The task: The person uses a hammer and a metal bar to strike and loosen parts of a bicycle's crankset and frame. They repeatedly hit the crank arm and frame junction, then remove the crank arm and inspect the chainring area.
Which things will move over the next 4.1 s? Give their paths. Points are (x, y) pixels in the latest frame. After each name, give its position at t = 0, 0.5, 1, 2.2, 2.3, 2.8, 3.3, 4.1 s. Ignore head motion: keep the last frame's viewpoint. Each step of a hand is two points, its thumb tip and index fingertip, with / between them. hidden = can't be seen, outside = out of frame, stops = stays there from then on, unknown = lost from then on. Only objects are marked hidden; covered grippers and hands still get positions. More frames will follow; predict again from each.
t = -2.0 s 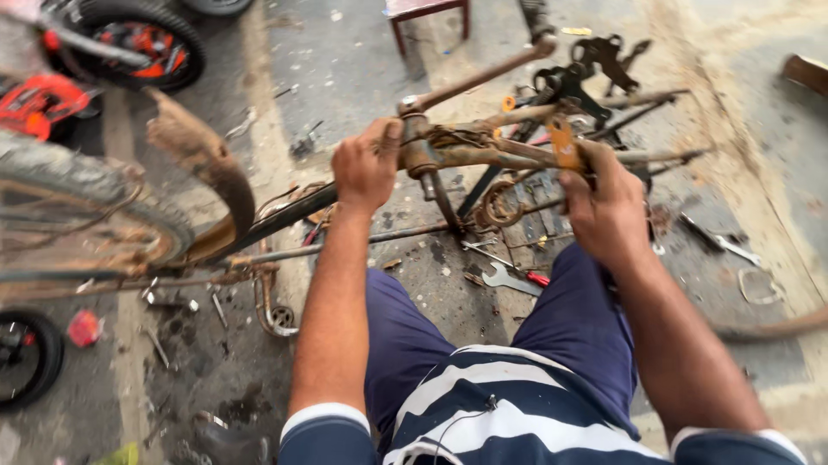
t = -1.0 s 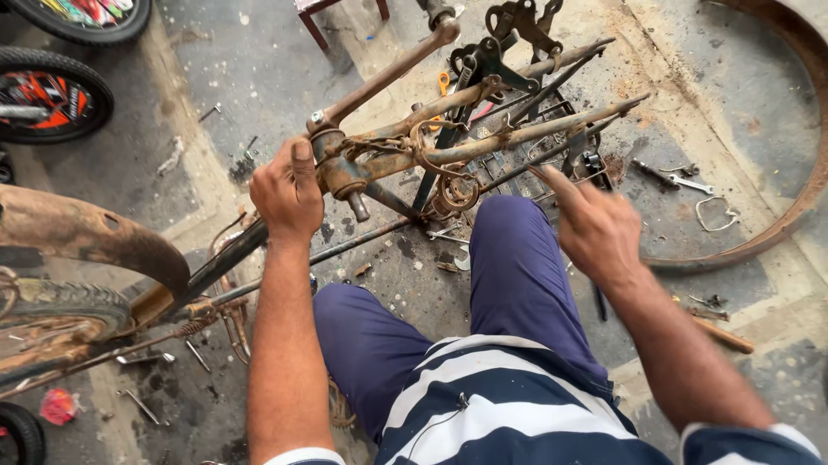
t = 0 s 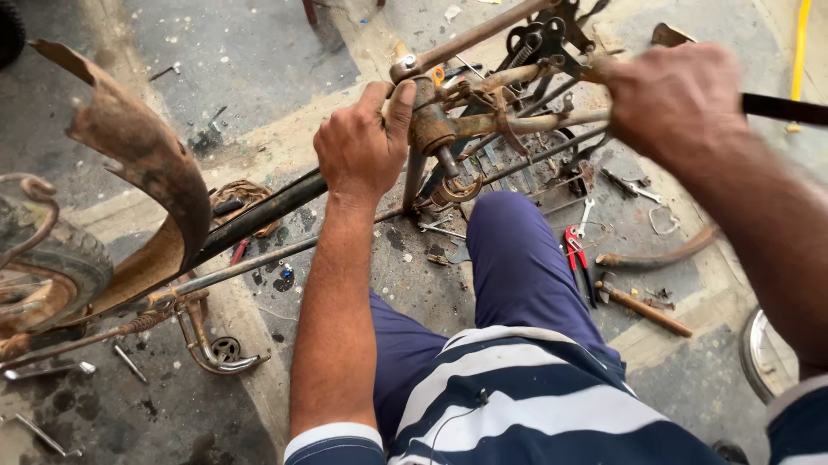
flat black metal bar with orange end: (737, 102) (688, 167) (599, 208) (582, 215) (597, 200) (664, 108) (659, 118) (632, 99)
left hand: (406, 92)/(394, 108) (401, 92)/(390, 104) (396, 93)/(387, 99) (392, 94)/(378, 111) (391, 97)/(376, 110) (390, 102)/(378, 115) (392, 104)/(380, 114) (395, 101)/(386, 110)
right hand: (608, 97)/(604, 96) (596, 125)/(579, 106) (581, 147)/(580, 122) (552, 180)/(541, 157) (574, 183)/(562, 163) (571, 81)/(584, 99) (568, 91)/(578, 107) (583, 90)/(591, 93)

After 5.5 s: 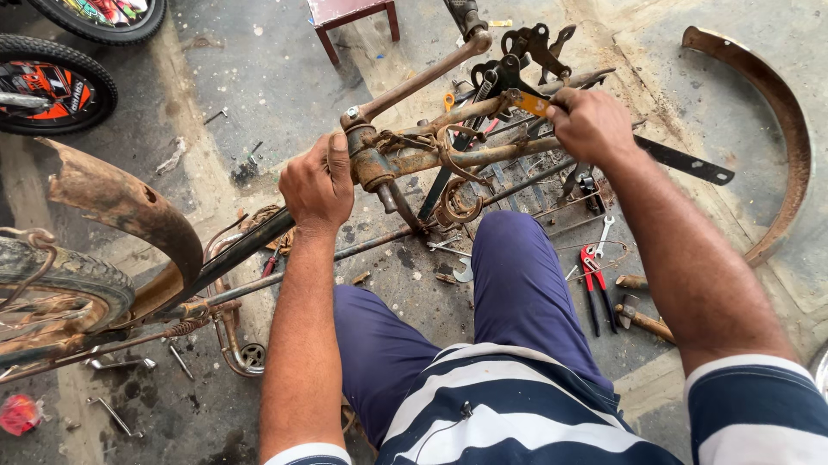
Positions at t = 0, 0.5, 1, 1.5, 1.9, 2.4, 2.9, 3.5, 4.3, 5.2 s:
flat black metal bar with orange end: (627, 139) (601, 133) (608, 134) (629, 141) (659, 108) (622, 140) (622, 137) (658, 84) (652, 113) (622, 137)
right hand: (549, 110)/(553, 112) (530, 113)/(535, 118) (531, 112)/(532, 116) (539, 112)/(547, 114) (551, 106)/(564, 123) (540, 104)/(545, 108) (533, 111)/(545, 122) (552, 89)/(563, 105) (550, 101)/(559, 107) (530, 112)/(537, 119)

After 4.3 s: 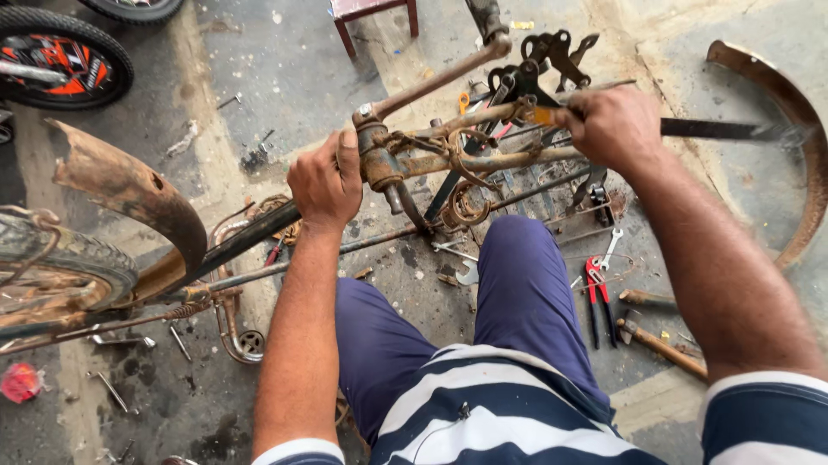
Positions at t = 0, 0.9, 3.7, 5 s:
flat black metal bar with orange end: (670, 127) (637, 148) hidden hidden
rusty chainring with crank arm and pedal: (340, 408) (340, 408) (340, 408) (369, 389)
right hand: (566, 107)/(575, 114) (545, 117)/(552, 124) unknown

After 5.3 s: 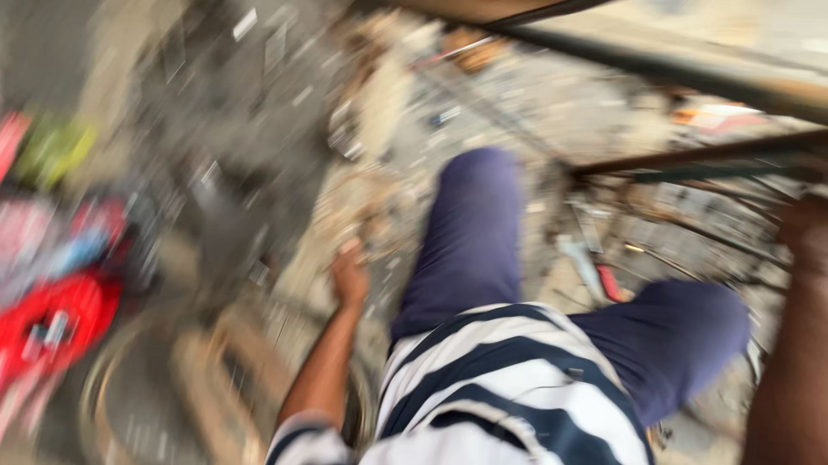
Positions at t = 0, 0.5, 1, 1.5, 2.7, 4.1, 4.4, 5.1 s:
rusty chainring with crank arm and pedal: (362, 209) (543, 181) (752, 246) (813, 126) (797, 116) (804, 113) outside outside
left hand: (358, 249)/(354, 228) (485, 181)/(490, 172) (662, 100)/(649, 90) (674, 18)/(624, 31) outside outside unknown
right hand: (738, 179)/outside (776, 168)/outside (713, 244)/(755, 239) (751, 134)/(790, 150) (726, 123)/(783, 148) outside/(827, 143) outside (599, 369)/(611, 370)

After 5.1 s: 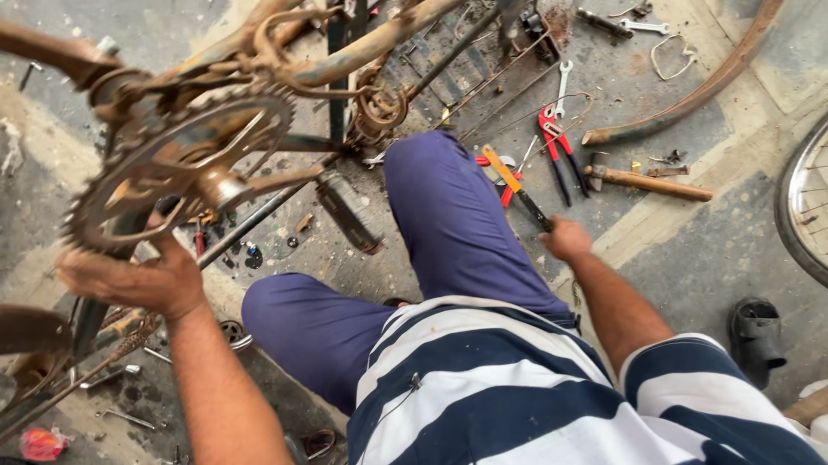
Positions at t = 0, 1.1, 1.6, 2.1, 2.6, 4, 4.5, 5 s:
flat black metal bar with orange end: (520, 192) (551, 206) hidden hidden hidden hidden (539, 217) (539, 217)
left hand: (160, 229)/(66, 253) (150, 220)/(99, 230) (151, 216)/(99, 222) (158, 215)/(110, 218) (157, 231)/(98, 238) (151, 241)/(103, 252) (165, 234)/(127, 245) (155, 246)/(95, 240)
right hand: (536, 232)/(547, 217) (540, 176)/(552, 168) (486, 48)/(482, 45) unknown

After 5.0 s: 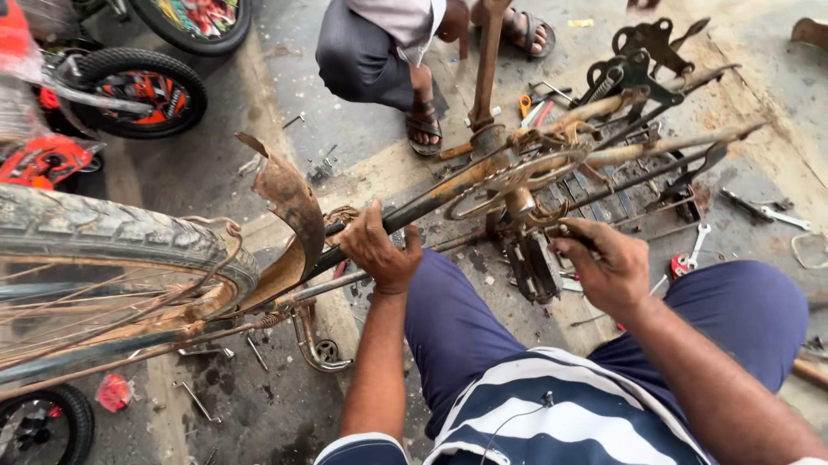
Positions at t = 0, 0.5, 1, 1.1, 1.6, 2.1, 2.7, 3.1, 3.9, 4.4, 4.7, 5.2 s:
wooden-handled hammer: (463, 149) (463, 149) (463, 149) (463, 149) (463, 149) (463, 149) (463, 149) (463, 149) (458, 184) (454, 208) (440, 294) (475, 309)
small metal cotter pin: (554, 230) (500, 238) (495, 221) (496, 221) (497, 220) (491, 214) hidden hidden hidden hidden hidden hidden
left hand: (411, 218)/(373, 199) (499, 254)/(489, 231) (496, 229)/(487, 217) (494, 229)/(487, 218) (503, 229)/(490, 216) (485, 225)/(481, 214) (498, 236)/(482, 215) (477, 249)/(469, 234) (478, 225)/(475, 221) (449, 237)/(452, 231) (458, 325)/(457, 315) (507, 344)/(498, 325)
right hand: (561, 242)/(562, 223) (516, 251)/(514, 237) (594, 193)/(603, 178) (607, 182)/(620, 169) (554, 227)/(559, 207) (526, 208)/(521, 195) (568, 181)/(565, 180) (669, 171)/(668, 179) (666, 159)/(663, 175) (670, 153)/(664, 168) (651, 138)/(649, 156) (508, 336)/(510, 288)

